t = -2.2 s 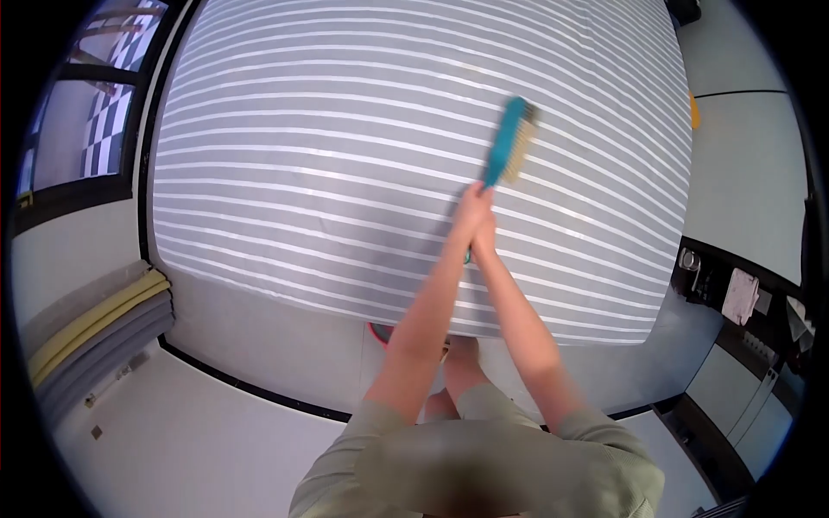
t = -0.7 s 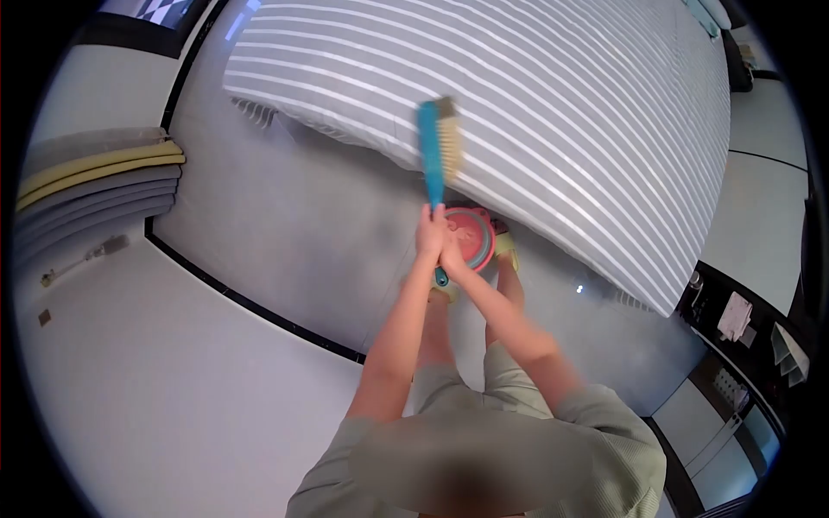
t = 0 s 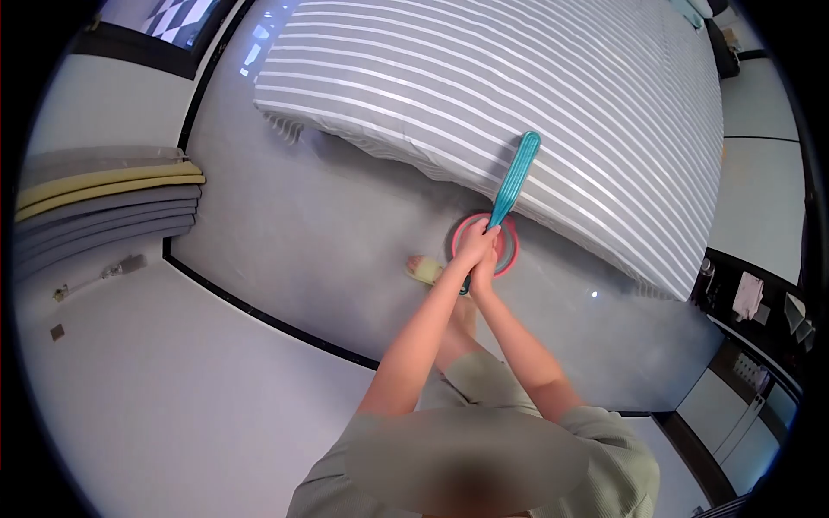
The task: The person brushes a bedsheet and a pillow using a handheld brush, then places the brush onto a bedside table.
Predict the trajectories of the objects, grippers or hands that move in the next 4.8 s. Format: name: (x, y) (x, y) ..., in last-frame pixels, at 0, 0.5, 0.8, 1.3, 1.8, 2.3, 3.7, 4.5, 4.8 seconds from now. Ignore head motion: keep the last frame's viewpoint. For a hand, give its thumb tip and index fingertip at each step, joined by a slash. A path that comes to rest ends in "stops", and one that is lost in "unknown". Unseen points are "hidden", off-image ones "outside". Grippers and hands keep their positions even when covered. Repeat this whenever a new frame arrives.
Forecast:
teal bed brush with beige bristles: (510, 189) (346, 133) (381, 95) (264, 112) (319, 59) (333, 47) outside outside (326, 9)
left hand: (497, 228)/(496, 231) (361, 169)/(363, 180) (381, 133)/(381, 141) (280, 116)/(289, 120) (311, 85)/(312, 92) (316, 77)/(315, 85) outside (302, 4)/(303, 15) (293, 28)/(289, 39)
right hand: (490, 236)/(480, 232) (363, 181)/(358, 177) (377, 165)/(377, 157) (300, 132)/(298, 139) (305, 92)/(295, 103) (309, 88)/(302, 92) outside (301, 10)/(291, 19) (285, 48)/(281, 49)

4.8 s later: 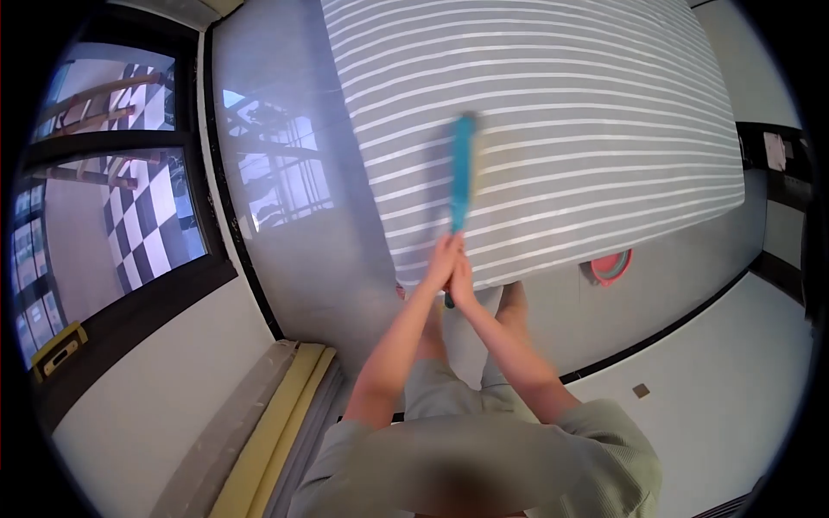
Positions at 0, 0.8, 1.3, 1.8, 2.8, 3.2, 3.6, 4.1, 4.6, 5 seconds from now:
teal bed brush with beige bristles: (461, 183) (410, 168) (352, 83) (405, 67) (427, 11) outside (539, 34) outside outside outside
left hand: (458, 235)/(459, 247) (394, 225)/(395, 234) (353, 115)/(354, 125) (368, 102)/(368, 106) (404, 34)/(402, 38) (350, 12)/(350, 19) (510, 31)/(508, 38) outside/(502, 4) outside outside/(546, 1)
right hand: (456, 256)/(443, 254) (390, 242)/(381, 237) (350, 126)/(343, 132) (361, 94)/(352, 92) (396, 34)/(386, 38) (360, 9)/(342, 18) (503, 30)/(490, 25) outside/(491, 1) outside outside

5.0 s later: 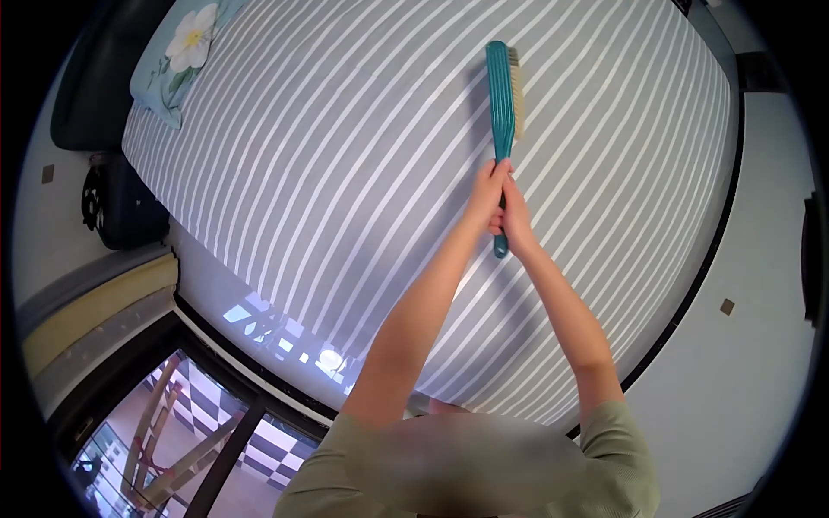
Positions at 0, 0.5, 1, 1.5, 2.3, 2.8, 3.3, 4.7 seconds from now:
teal bed brush with beige bristles: (503, 119) (333, 224) (289, 272) (304, 309) (321, 354) (250, 329) (517, 235) (300, 178)
left hand: (505, 161)/(511, 171) (376, 244)/(384, 246) (315, 299)/(327, 303) (324, 345)/(331, 346) (329, 396)/(333, 397) (283, 349)/(290, 350) (487, 264)/(480, 269) (309, 211)/(323, 220)
right hand: (510, 173)/(496, 197) (390, 251)/(392, 275) (325, 306)/(326, 320) (326, 358)/(322, 364) (331, 400)/(330, 399) (288, 349)/(286, 353) (470, 265)/(459, 254) (319, 225)/(317, 248)

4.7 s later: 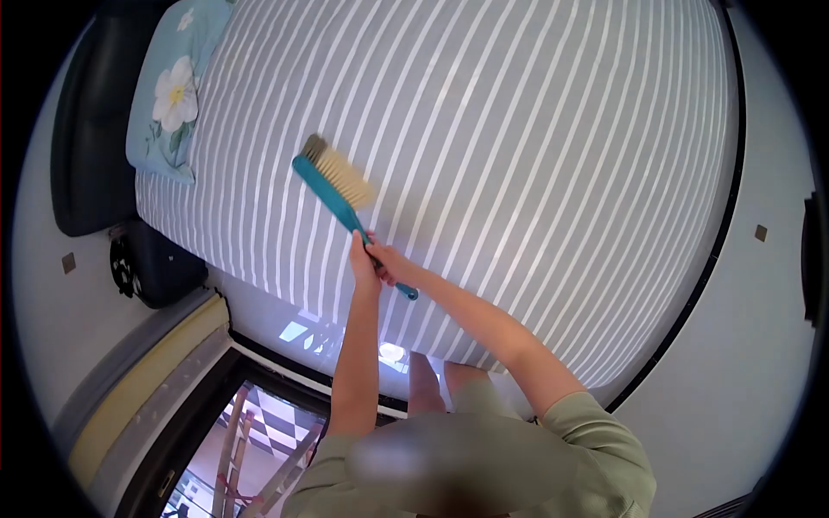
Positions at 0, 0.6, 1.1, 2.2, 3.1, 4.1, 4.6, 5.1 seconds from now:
teal bed brush with beige bristles: (337, 205) (315, 265) (294, 332) (348, 332) (208, 279) (212, 296) (201, 216) (158, 259)
left hand: (354, 233)/(370, 238) (332, 295)/(342, 299) (317, 361)/(326, 364) (356, 364)/(364, 363) (232, 294)/(240, 292) (232, 300)/(237, 302) (210, 242)/(217, 244) (170, 275)/(174, 279)
right hand: (368, 245)/(371, 266) (336, 308)/(338, 324) (328, 375)/(329, 385) (356, 378)/(350, 384) (227, 297)/(233, 307) (232, 304)/(241, 314) (210, 251)/(210, 259) (168, 281)/(174, 286)

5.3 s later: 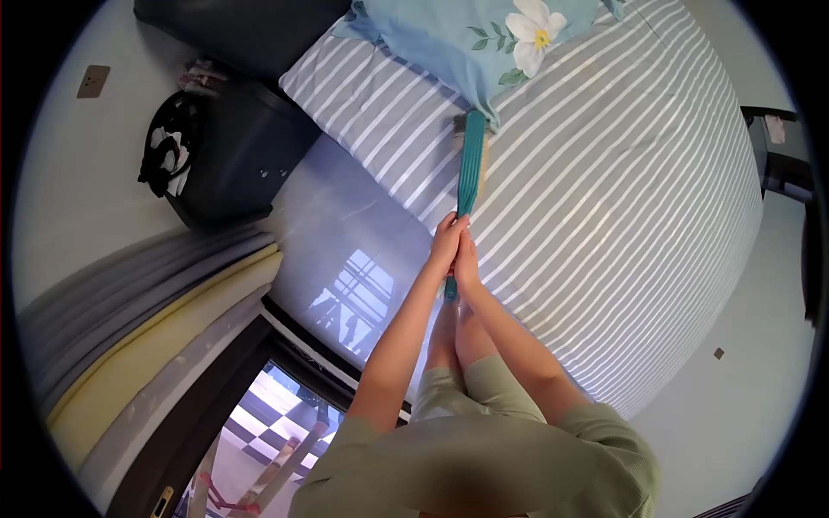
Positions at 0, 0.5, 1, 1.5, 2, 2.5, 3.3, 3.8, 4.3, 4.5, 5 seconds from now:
teal bed brush with beige bristles: (469, 176) (330, 135) (349, 87) (360, 84) (333, 148) (526, 166) (660, 139) (594, 118) (534, 137) (491, 176) (424, 190)
left hand: (465, 217)/(465, 225) (359, 155)/(364, 160) (358, 113)/(363, 121) (357, 115)/(365, 123) (355, 178)/(363, 182) (527, 209)/(527, 215) (650, 156)/(643, 154) (615, 149)/(608, 154) (553, 174)/(551, 182) (524, 206)/(520, 213) (438, 228)/(443, 234)
right hand: (465, 229)/(446, 237) (369, 163)/(360, 177) (365, 122)/(357, 133) (364, 128)/(354, 139) (367, 191)/(361, 196) (512, 232)/(507, 221) (650, 155)/(644, 151) (625, 150)/(613, 156) (560, 186)/(547, 184) (535, 217)/(517, 222) (443, 240)/(434, 240)

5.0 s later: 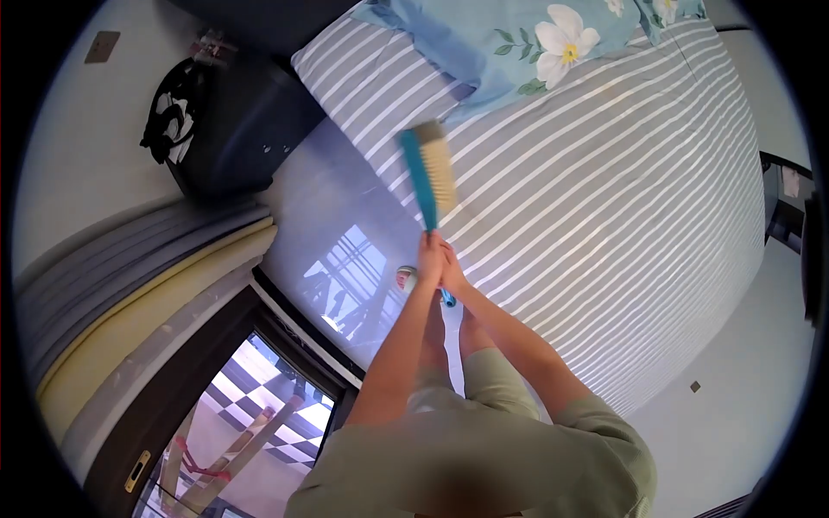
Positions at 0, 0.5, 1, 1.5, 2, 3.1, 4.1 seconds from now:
teal bed brush with beige bristles: (424, 192) (430, 186) (370, 104) (403, 56) outside (439, 5) outside
left hand: (432, 232)/(436, 238) (430, 238)/(432, 243) (365, 137)/(364, 145) (426, 96)/(427, 101) (509, 33)/(508, 39) (484, 25)/(485, 36) (523, 3)/(522, 9)
right hand: (434, 246)/(426, 244) (429, 249)/(416, 252) (355, 159)/(355, 153) (426, 123)/(421, 119) (522, 33)/(507, 44) (494, 45)/(485, 63) (531, 9)/(522, 25)

